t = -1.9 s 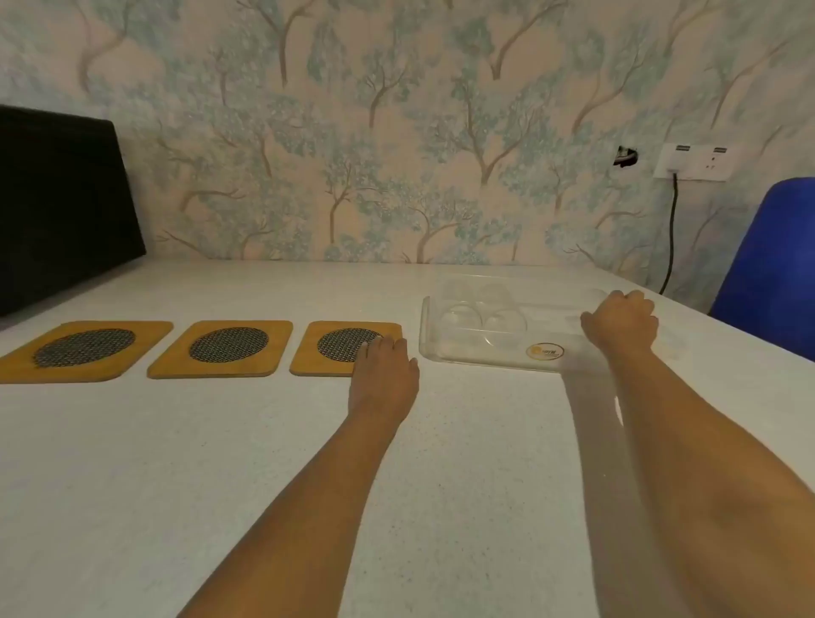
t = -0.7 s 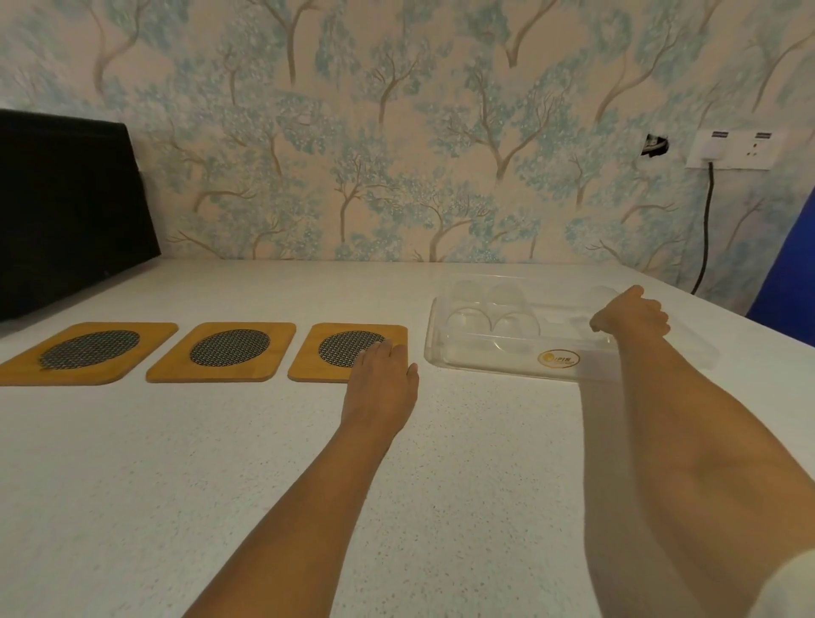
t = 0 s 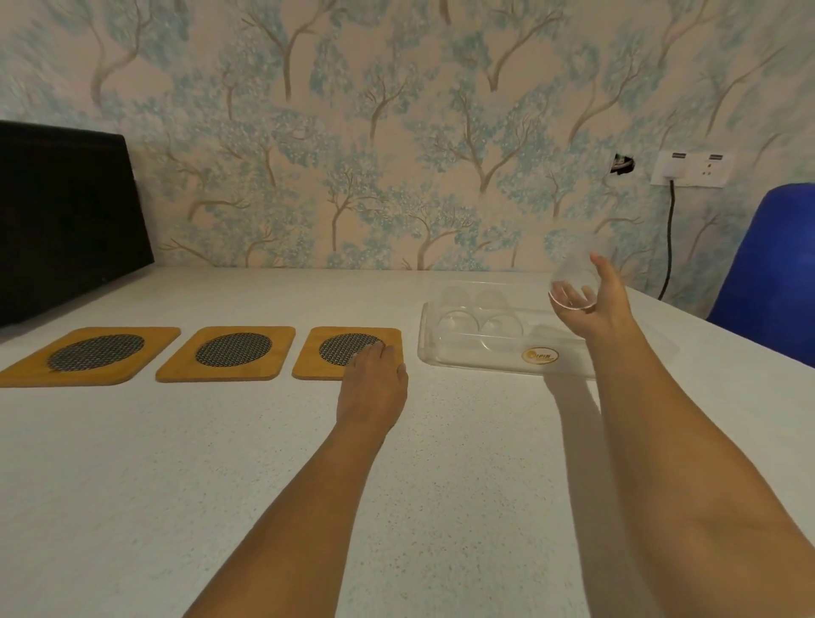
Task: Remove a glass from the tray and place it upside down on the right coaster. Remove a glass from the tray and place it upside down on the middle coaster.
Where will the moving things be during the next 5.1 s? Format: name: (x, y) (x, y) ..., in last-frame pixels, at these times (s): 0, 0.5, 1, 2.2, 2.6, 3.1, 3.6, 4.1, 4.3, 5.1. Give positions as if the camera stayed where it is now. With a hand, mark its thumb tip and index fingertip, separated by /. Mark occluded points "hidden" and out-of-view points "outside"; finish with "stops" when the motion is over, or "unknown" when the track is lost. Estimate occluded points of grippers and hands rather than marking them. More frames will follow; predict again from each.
clear drinking glass: (579, 273) (532, 261) (435, 262) (356, 306) (355, 309) (352, 314) stops
left hand: (398, 360)/(388, 345) (363, 373)/(354, 352) (330, 383)/(322, 358) (336, 379)/(322, 350) (340, 381)/(323, 351) (338, 381)/(323, 351) (337, 381)/(322, 352) (338, 381)/(326, 353) (338, 380)/(331, 351) (446, 372)/(429, 346)
right hand: (587, 250)/(576, 281) (496, 246)/(505, 250) (415, 247)/(422, 249) (329, 293)/(373, 276) (330, 292)/(375, 279) (323, 298)/(368, 282) (319, 304)/(376, 278) (338, 315)/(392, 276) (399, 317)/(417, 281) (492, 299)/(520, 301)

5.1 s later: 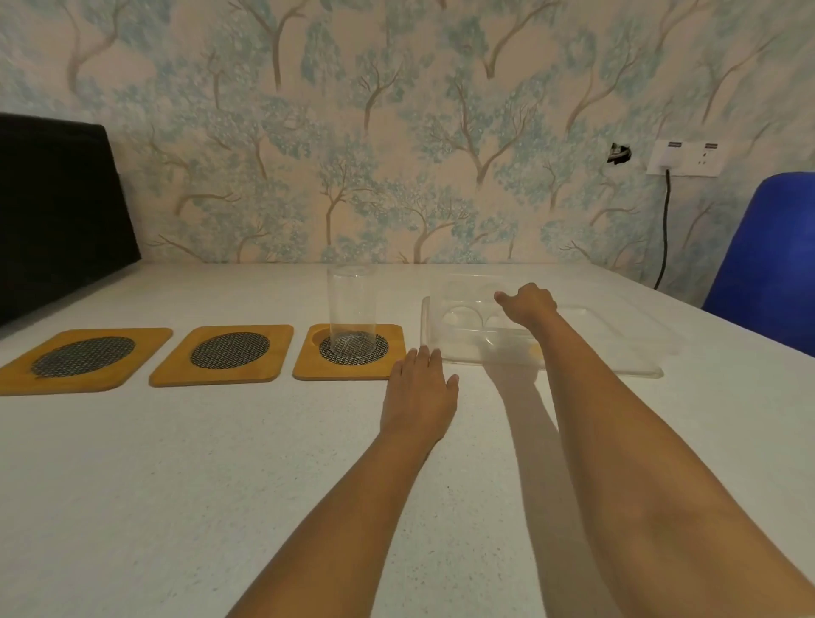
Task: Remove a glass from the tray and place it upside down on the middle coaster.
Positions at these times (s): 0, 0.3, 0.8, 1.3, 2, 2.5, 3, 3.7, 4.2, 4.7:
clear drinking glass: (502, 319) (500, 318) (498, 317) (500, 301) (504, 261) (414, 277) (302, 296) (231, 312) (218, 307) (221, 315)
left hand: (452, 370)/(433, 343) (450, 371)/(430, 346) (450, 372)/(430, 349) (450, 373)/(430, 354) (428, 382)/(411, 360) (338, 407)/(323, 377) (238, 416)/(228, 387) (207, 409)/(198, 381) stops
right hand: (495, 293)/(523, 294) (481, 292)/(503, 304) (474, 303)/(500, 312) (478, 304)/(509, 306) (468, 251)/(517, 238) (386, 260)/(451, 233) (259, 268)/(338, 250) (189, 288)/(251, 265) (178, 285)/(236, 266) (181, 293)/(239, 277)

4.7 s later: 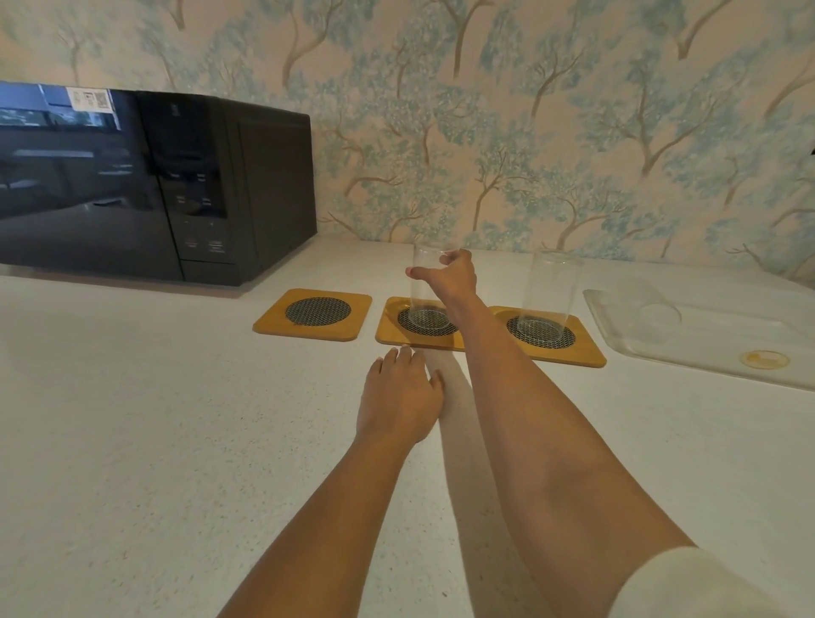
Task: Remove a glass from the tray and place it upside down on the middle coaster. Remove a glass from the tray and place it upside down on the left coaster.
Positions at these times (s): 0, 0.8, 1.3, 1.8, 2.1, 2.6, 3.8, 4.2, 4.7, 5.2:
clear drinking glass: (651, 306) (651, 306) (651, 306) (651, 306) (651, 306) (651, 306) (668, 299) (685, 261) (628, 245) (526, 258)
left hand: (439, 365)/(417, 342) (440, 367)/(417, 341) (439, 367)/(415, 344) (452, 375)/(434, 353) (559, 381)/(536, 350) (653, 371)/(623, 345) (651, 370)/(620, 346) (638, 375)/(608, 353) (517, 379)/(494, 353) (476, 377)/(457, 356)
right hand: (405, 266)/(442, 256) (411, 285)/(450, 260) (438, 292)/(465, 265) (578, 276)/(568, 264) (679, 276)/(668, 264) (693, 287)/(701, 294) (657, 275)/(677, 282) (670, 255)/(685, 256) (623, 215)/(675, 206) (532, 195)/(535, 225)

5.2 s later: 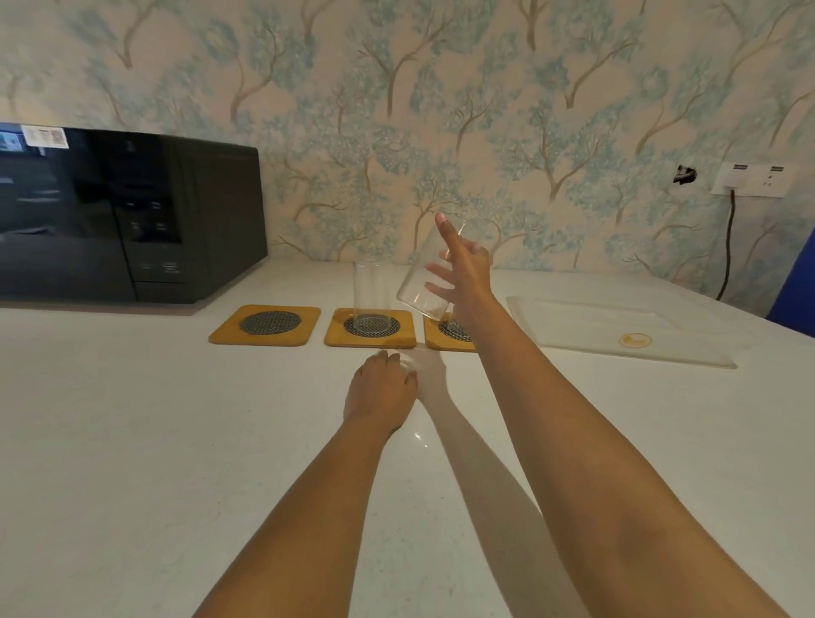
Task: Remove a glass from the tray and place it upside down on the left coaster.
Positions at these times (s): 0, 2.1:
clear drinking glass: (439, 265) (280, 284)
left hand: (409, 366)/(394, 352) (332, 349)/(321, 343)
right hand: (437, 216)/(448, 240) (254, 258)/(291, 242)

